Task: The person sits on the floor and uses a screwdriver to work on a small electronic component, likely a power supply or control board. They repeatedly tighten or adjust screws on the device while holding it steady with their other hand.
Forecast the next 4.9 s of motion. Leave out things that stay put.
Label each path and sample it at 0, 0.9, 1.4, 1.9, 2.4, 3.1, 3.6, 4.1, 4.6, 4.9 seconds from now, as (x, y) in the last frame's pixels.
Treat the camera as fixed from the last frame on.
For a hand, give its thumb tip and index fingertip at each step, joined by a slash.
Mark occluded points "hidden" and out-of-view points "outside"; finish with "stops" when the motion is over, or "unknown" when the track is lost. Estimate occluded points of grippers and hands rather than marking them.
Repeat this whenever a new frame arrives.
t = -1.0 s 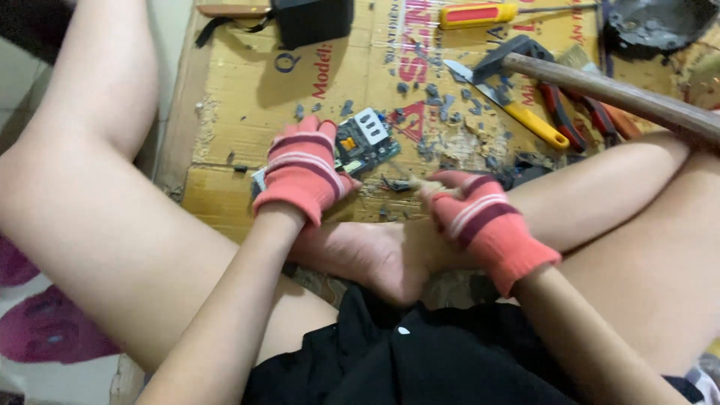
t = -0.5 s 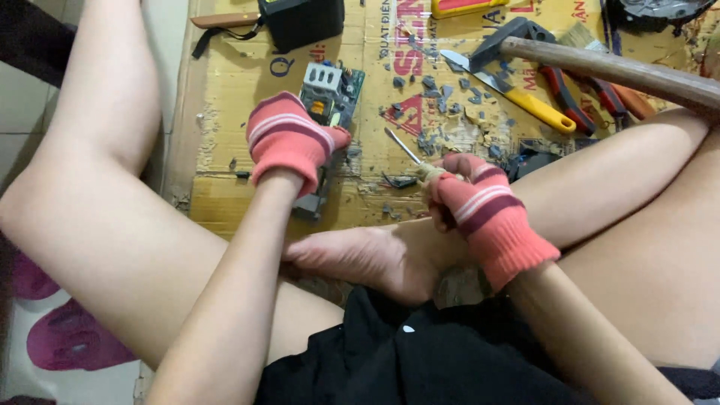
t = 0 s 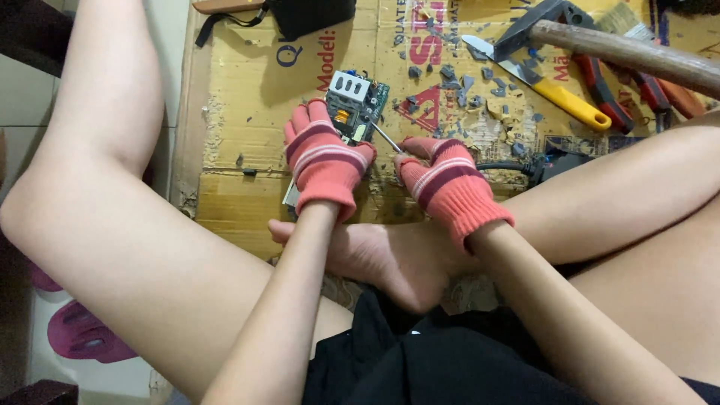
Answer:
screwdriver with beige wrapped handle: (403, 156) (399, 149) (396, 147) (408, 142) (414, 119) (386, 151) (437, 110) (413, 119) (418, 116) (418, 103)
right hand: (406, 161)/(401, 147) (404, 161)/(392, 147) (395, 166)/(387, 145) (414, 149)/(402, 136) (422, 125)/(409, 117) (386, 166)/(381, 158) (427, 112)/(422, 127) (415, 126)/(407, 121) (425, 124)/(415, 120) (443, 100)/(412, 102)

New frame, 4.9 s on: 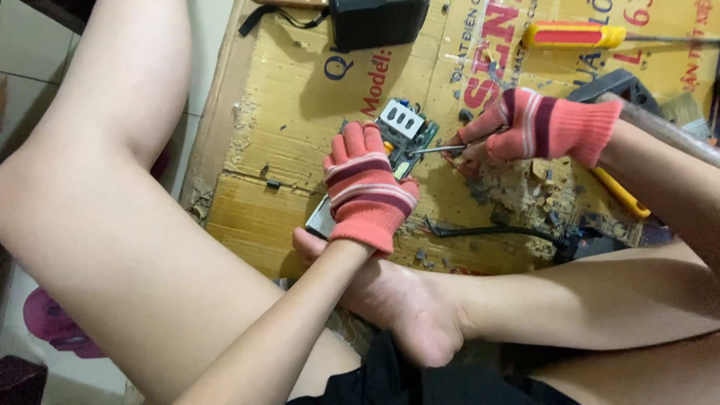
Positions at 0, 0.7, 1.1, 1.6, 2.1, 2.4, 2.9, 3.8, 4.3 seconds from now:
green circuit board with metal heatsinks: (370, 171) (379, 162) (387, 150) (377, 122) (368, 127) (368, 128) (373, 133) (369, 154) (372, 150)
screwdriver with beige wrapped handle: (467, 147) (456, 174) (442, 162) (511, 181) (509, 173) (503, 174) (502, 170) (538, 178) (514, 122)
left hand: (409, 180)/(371, 129) (414, 169)/(378, 120) (424, 159)/(388, 106) (434, 100)/(440, 100) (427, 95)/(431, 95) (416, 87)/(422, 98) (472, 103)/(467, 116) (361, 109)/(357, 52) (427, 143)/(375, 94)
right hand: (497, 151)/(460, 144) (457, 188)/(448, 164) (450, 183)/(433, 165) (520, 193)/(515, 161) (521, 186)/(508, 158) (519, 185)/(503, 157) (514, 184)/(501, 154) (550, 176)/(532, 166) (543, 193)/(545, 167)

